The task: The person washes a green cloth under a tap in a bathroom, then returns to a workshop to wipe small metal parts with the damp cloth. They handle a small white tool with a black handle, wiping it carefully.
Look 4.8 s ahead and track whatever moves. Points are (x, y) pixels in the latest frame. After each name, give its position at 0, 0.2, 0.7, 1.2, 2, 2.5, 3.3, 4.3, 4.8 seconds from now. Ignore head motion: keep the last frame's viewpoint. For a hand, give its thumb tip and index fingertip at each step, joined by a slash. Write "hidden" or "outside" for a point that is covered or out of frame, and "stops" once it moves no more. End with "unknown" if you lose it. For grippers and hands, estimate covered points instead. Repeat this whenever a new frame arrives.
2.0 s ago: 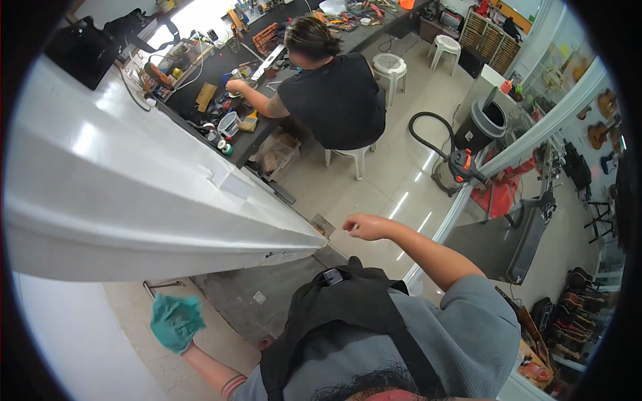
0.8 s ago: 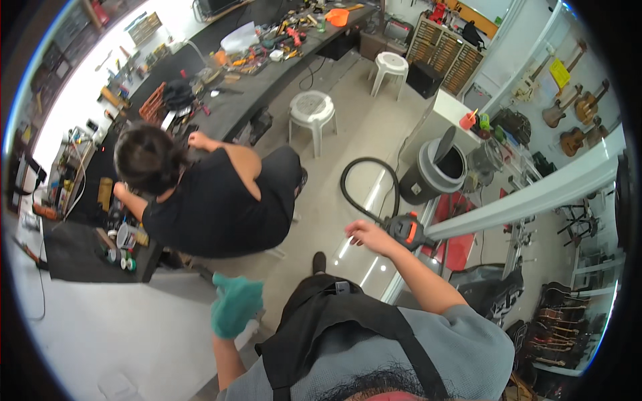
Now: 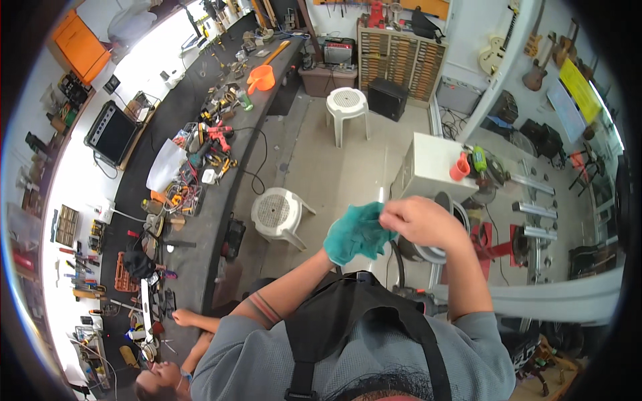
green cloth: (358, 234) (376, 167) (294, 63) (289, 66) (266, 96) (273, 98) (272, 83) (260, 77) (288, 106)
orange plastic dipper: (261, 78) (261, 78) (261, 78) (261, 78) (272, 78) (278, 71) (266, 70) (250, 56) (253, 102)
bunch of small metal parts: hidden hidden hidden (274, 74) (274, 74) (278, 70) (275, 80) (259, 77) (287, 106)
left hand: (382, 227)/(391, 213) (350, 149)/(361, 141) (286, 52)/(299, 53) (280, 56)/(295, 53) (258, 99)/(257, 97) (264, 101)/(264, 100) (259, 82)/(259, 74) (248, 77)/(248, 74) (279, 115)/(273, 109)
right hand: (383, 220)/(385, 217) (338, 143)/(339, 121) (317, 87)/(313, 88) (295, 62)/(294, 75) (263, 89)/(262, 94) (292, 67)/(291, 69) (289, 63)/(280, 62) (273, 55)/(263, 53) (268, 84)/(265, 89)

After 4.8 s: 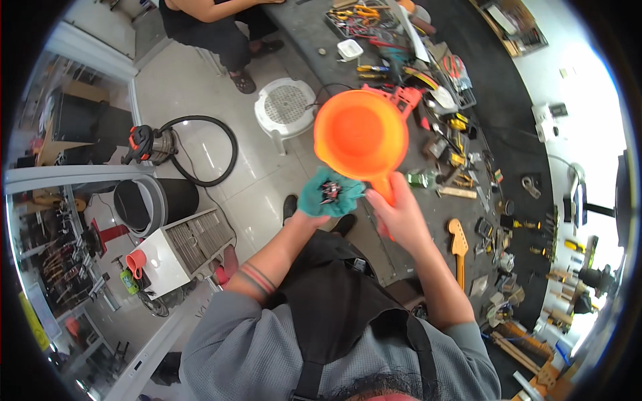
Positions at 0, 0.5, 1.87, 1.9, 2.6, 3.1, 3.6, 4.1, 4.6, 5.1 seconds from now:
green cloth: (330, 194) (244, 157) (401, 218) (405, 222) (446, 228) (438, 220) (418, 224) (408, 237) (408, 247) (370, 209)
orange plastic dipper: (361, 137) (288, 99) stops
bunch of small metal parts: (329, 191) (238, 148) (432, 236) (436, 239) (439, 229) (434, 230) (460, 211) (464, 211) (471, 205) (485, 219)
left hand: (325, 168)/(351, 173) (236, 141)/(243, 148) (411, 214)/(415, 194) (415, 217)/(419, 196) (457, 229)/(455, 194) (449, 218)/(446, 191) (429, 222)/(432, 209) (405, 240)/(420, 235) (398, 244)/(406, 243) (357, 219)/(358, 194)
right hand: (371, 193)/(377, 185) (294, 116)/(302, 114) (409, 195)/(392, 187) (415, 197)/(401, 190) (424, 201)/(415, 198) (421, 209)/(415, 211) (452, 195)/(447, 197) (451, 199)/(451, 195) (460, 207)/(462, 198) (416, 213)/(420, 187)

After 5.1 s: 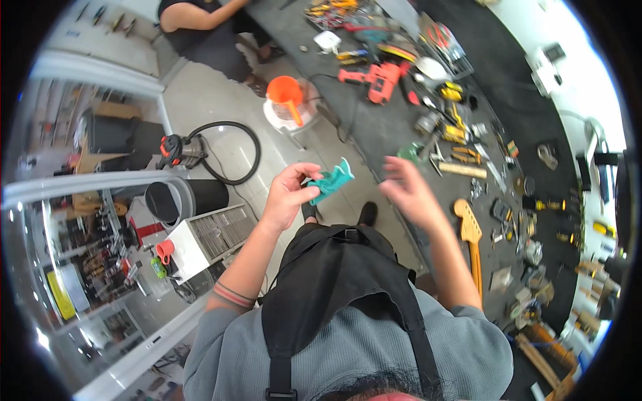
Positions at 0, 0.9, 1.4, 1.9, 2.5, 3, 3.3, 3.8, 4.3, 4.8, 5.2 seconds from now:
green cloth: (330, 181) (129, 117) (107, 81) (112, 56) (115, 30) (119, 33) (118, 27) (121, 15) (127, 9) (124, 12) (127, 5)
left hand: (316, 191)/(316, 168) (124, 122)/(125, 112) (95, 92)/(97, 93) (103, 57)/(105, 57) (107, 30)/(110, 29) (117, 41)/(119, 40) (119, 24)/(120, 22) (123, 12)/(125, 12) (123, 10)/(125, 9) stops
right hand: (390, 186)/(394, 158) (119, 107)/(121, 106) (116, 58)/(119, 57) (111, 45)/(113, 45) (118, 33)/(120, 28) (115, 30)/(113, 29) (114, 22)/(114, 22) (122, 12)/(121, 10) (130, 6)/(131, 6) stops

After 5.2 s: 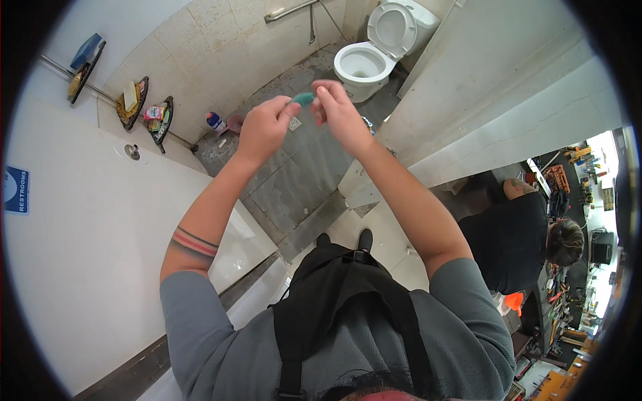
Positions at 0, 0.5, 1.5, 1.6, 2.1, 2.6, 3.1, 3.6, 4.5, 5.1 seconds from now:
green cloth: (303, 99) (292, 116) (286, 115) (294, 111) (298, 112) (293, 113) (282, 108) (283, 101) (278, 113) (279, 100)
left hand: (296, 105)/(294, 104) (294, 99)/(292, 121) (289, 97)/(290, 121) (290, 98)/(290, 119) (290, 114)/(283, 110) (290, 102)/(289, 117) (284, 94)/(283, 112) (281, 94)/(271, 101) (280, 93)/(280, 116) (276, 86)/(275, 96)
right hand: (315, 97)/(312, 90) (303, 106)/(305, 112) (294, 102)/(295, 112) (294, 97)/(292, 117) (291, 99)/(298, 118) (295, 115)/(292, 100) (286, 91)/(292, 105) (278, 93)/(281, 110) (286, 104)/(292, 102) (281, 90)/(279, 111)

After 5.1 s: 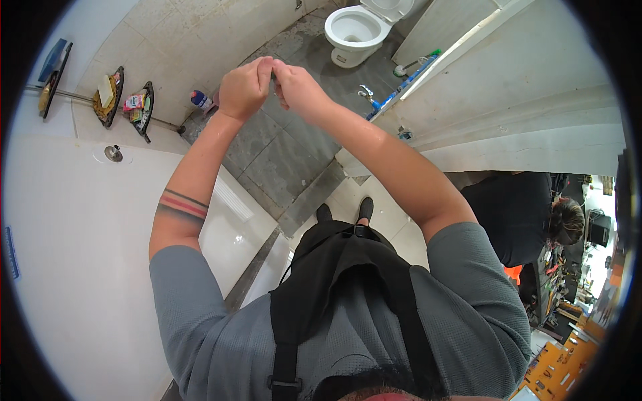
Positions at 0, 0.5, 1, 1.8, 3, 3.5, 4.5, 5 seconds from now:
green cloth: (273, 74) (265, 73) hidden hidden (493, 321) (504, 336) (514, 347) (528, 345)
left hand: (268, 59)/(267, 70) (264, 58)/(252, 67) (263, 69)/(249, 73) (255, 119)/(249, 116) (496, 325)/(494, 322) (506, 337)/(504, 335) (516, 324)/(518, 323) (532, 343)/(531, 343)
right hand: (275, 63)/(273, 88) (264, 64)/(271, 79) (259, 73)/(269, 86) (295, 144)/(277, 135) (488, 327)/(488, 323) (500, 339)/(500, 340) (519, 354)/(517, 356) (526, 348)/(527, 349)

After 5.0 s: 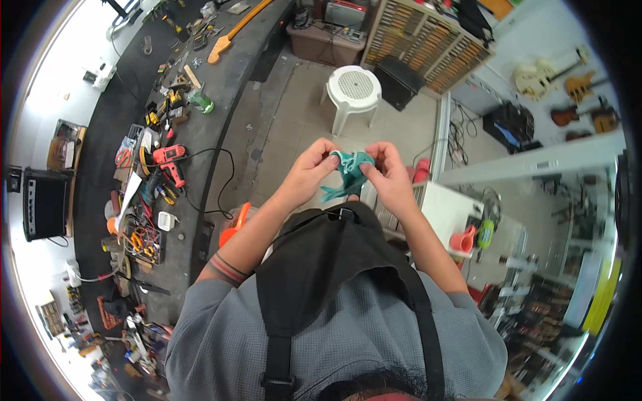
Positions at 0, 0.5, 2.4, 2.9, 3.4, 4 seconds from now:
green cloth: (349, 170) (303, 83) (251, 166) (285, 152) (274, 147) (267, 147)
white plastic stool: (353, 93) (353, 93) hidden hidden (326, 128) (325, 123)
left hand: (337, 157)/(338, 157) (277, 87)/(279, 91) (228, 168)/(224, 168) (269, 150)/(259, 151) (263, 145)/(257, 146) (255, 146)/(248, 149)
right hand: (364, 165)/(368, 152) (312, 60)/(306, 67) (258, 116)/(260, 122) (300, 130)/(301, 132) (324, 105)/(326, 105) (320, 104)/(322, 103)

